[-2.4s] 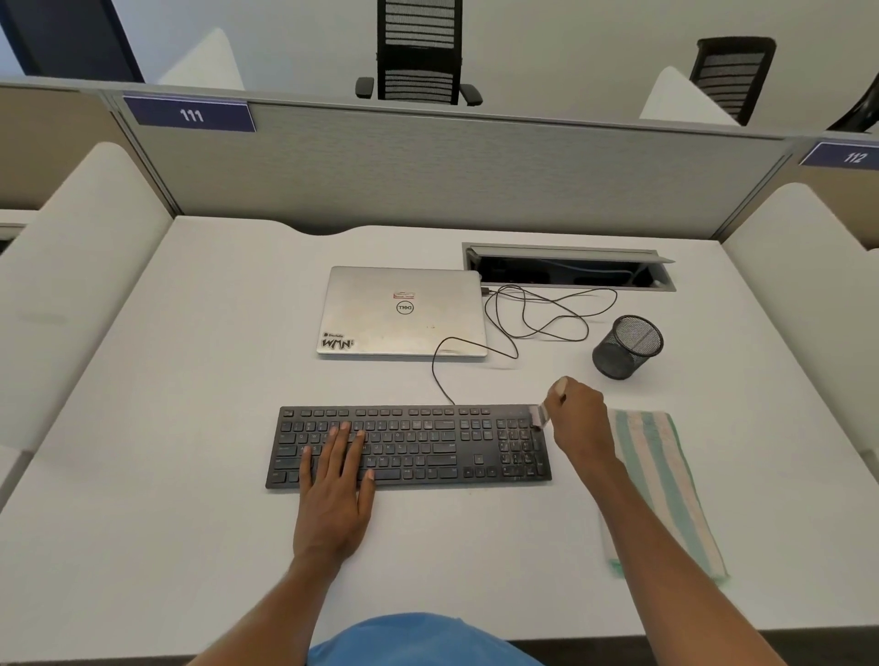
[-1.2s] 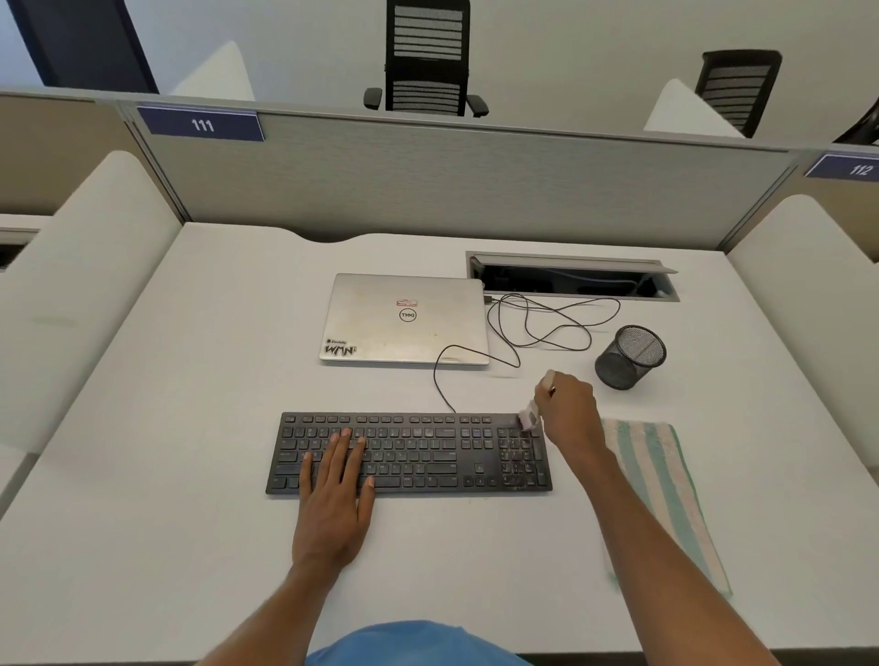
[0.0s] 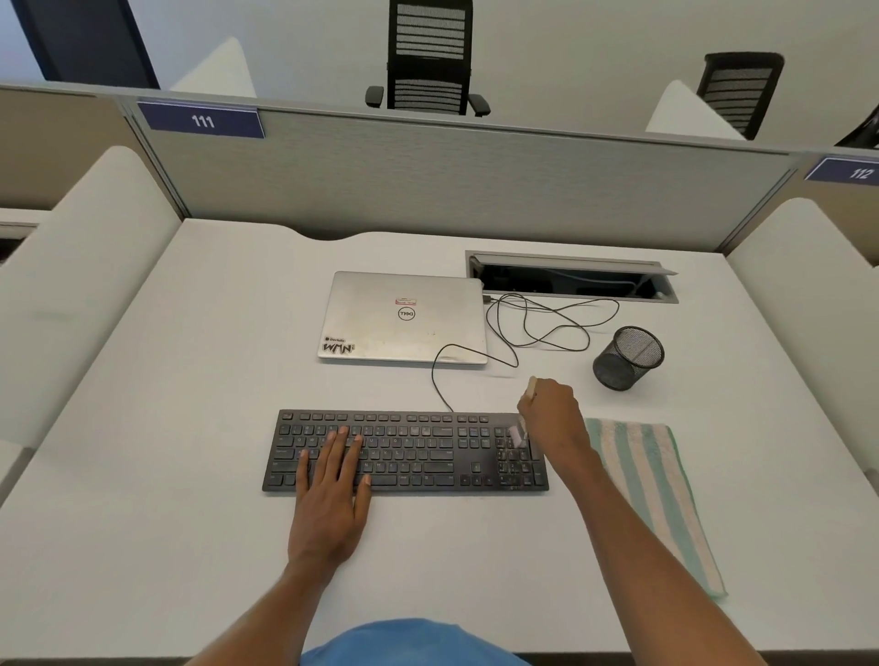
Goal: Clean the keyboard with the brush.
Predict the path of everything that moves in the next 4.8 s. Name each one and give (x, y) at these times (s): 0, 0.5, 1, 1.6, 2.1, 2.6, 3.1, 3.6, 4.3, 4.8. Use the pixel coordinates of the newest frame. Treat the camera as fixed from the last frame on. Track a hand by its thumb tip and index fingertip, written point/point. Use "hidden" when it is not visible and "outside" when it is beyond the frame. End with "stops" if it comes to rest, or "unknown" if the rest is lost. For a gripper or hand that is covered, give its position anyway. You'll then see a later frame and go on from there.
small cleaning brush: (522, 423) (508, 414) (508, 420) (509, 429) (503, 428) (504, 427) (522, 430) (522, 430) (529, 409) (532, 417)
right hand: (534, 396)/(532, 411) (519, 391)/(518, 413) (523, 405)/(519, 423) (524, 404)/(523, 422) (520, 422)/(509, 426) (512, 406)/(504, 409) (525, 428)/(520, 421) (535, 425)/(526, 419) (540, 395)/(539, 405) (547, 395)/(545, 409)

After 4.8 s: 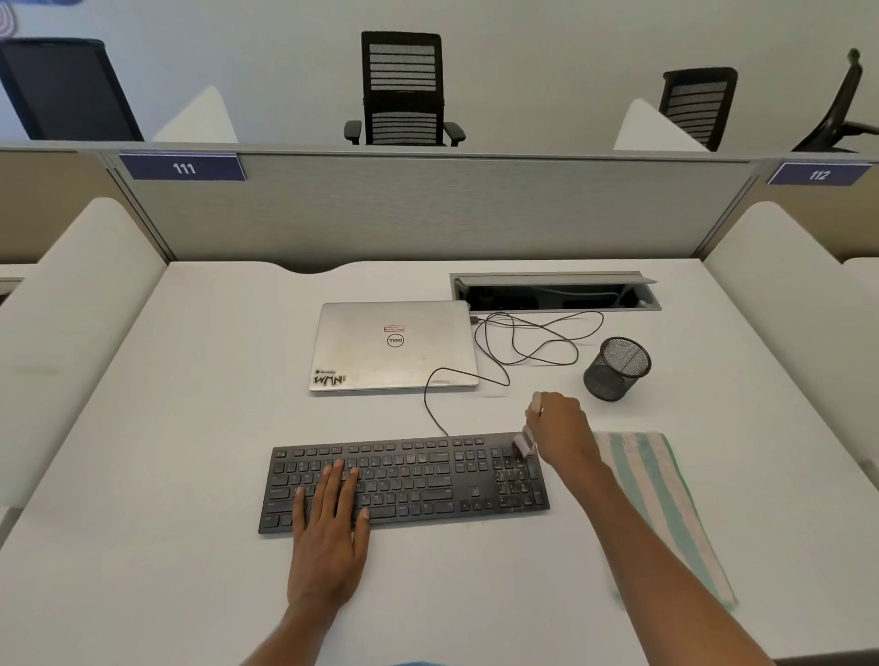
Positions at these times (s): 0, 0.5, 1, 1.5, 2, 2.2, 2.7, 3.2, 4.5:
small cleaning brush: (526, 435) (531, 431) (546, 428) (545, 431) (533, 438) (536, 456) (539, 439) (529, 436) (503, 448)
right hand: (538, 412)/(537, 427) (540, 413)/(537, 426) (561, 414)/(555, 429) (560, 412)/(555, 426) (548, 414)/(546, 430) (550, 424)/(548, 434) (555, 414)/(552, 429) (541, 412)/(538, 429) (503, 440)/(508, 453)

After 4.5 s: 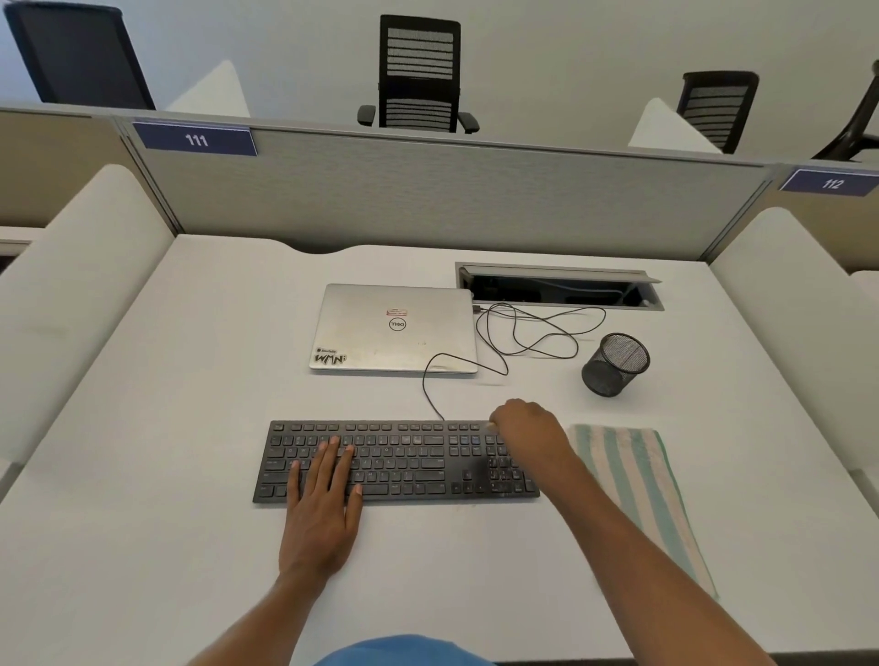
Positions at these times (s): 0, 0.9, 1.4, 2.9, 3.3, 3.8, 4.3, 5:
small cleaning brush: (497, 434) (504, 428) (491, 440) (500, 434) (507, 438) (513, 427) (518, 425) (528, 445)
right hand: (498, 426)/(502, 439) (517, 420)/(503, 426) (506, 429)/(496, 435) (513, 408)/(512, 425) (523, 411)/(522, 430) (528, 407)/(525, 424) (537, 410)/(533, 427) (542, 419)/(540, 436)

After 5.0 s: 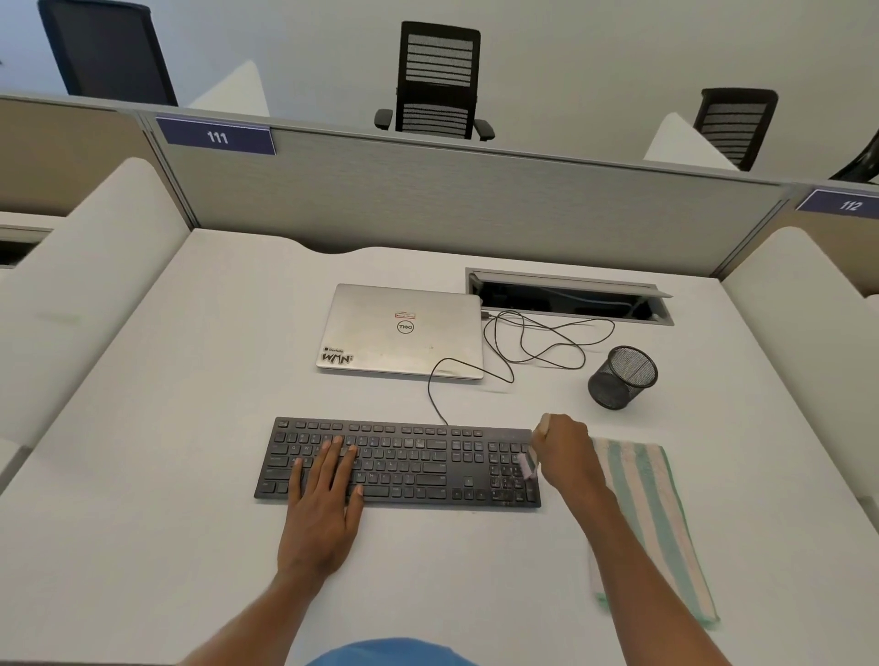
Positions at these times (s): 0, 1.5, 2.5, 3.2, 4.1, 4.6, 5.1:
small cleaning brush: (532, 455) (537, 437) (506, 440) (489, 457) (520, 444) stops
right hand: (546, 429)/(544, 446) (556, 429)/(549, 441) (530, 436)/(514, 441) (507, 447)/(498, 450) (542, 431)/(535, 445) (535, 427)/(533, 445) (539, 423)/(534, 440)

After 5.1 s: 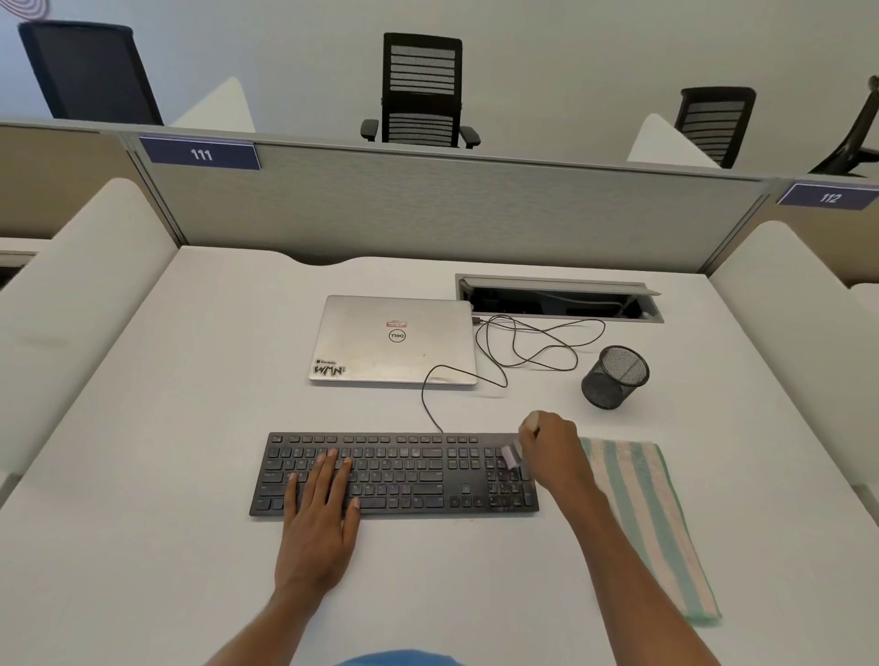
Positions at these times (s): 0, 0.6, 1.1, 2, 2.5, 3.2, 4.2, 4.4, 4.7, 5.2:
small cleaning brush: (515, 449) (522, 446) (524, 454) (530, 463) (533, 458) (542, 448) (515, 457) (513, 459) (513, 453) (498, 456)
right hand: (532, 426)/(529, 444) (538, 437)/(535, 454) (540, 440)/(538, 459) (545, 448)/(541, 465) (549, 448)/(548, 465) (560, 442)/(552, 457) (532, 441)/(531, 461) (524, 448)/(526, 469) (531, 437)/(530, 457) (516, 442)/(517, 464)

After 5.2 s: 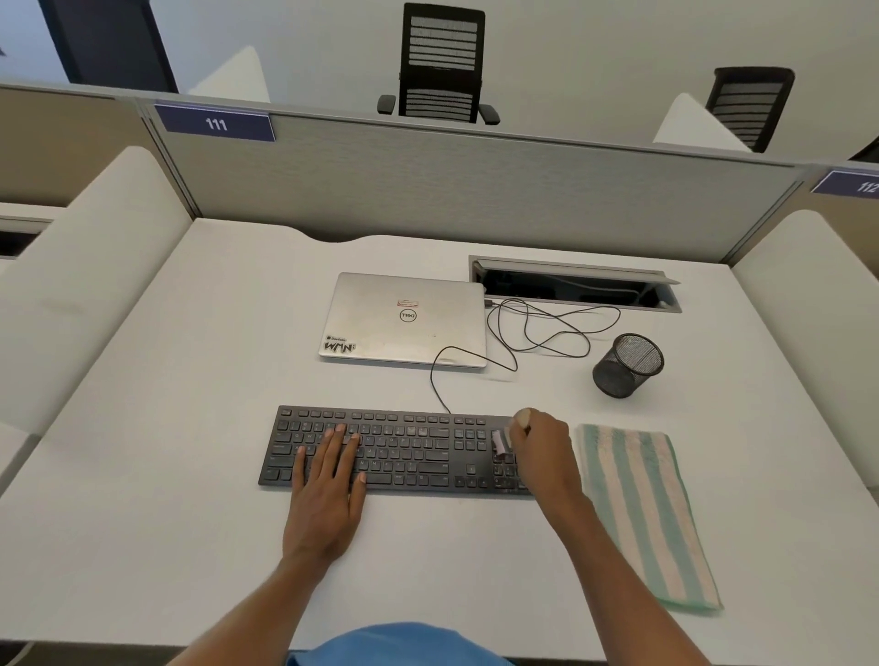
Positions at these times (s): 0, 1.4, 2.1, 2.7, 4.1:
small cleaning brush: (505, 438) (476, 454) (504, 454) (523, 453) (518, 439)
right hand: (524, 425)/(524, 447) (504, 441)/(496, 452) (514, 442)/(503, 443) (532, 438)/(521, 437) (534, 423)/(529, 442)

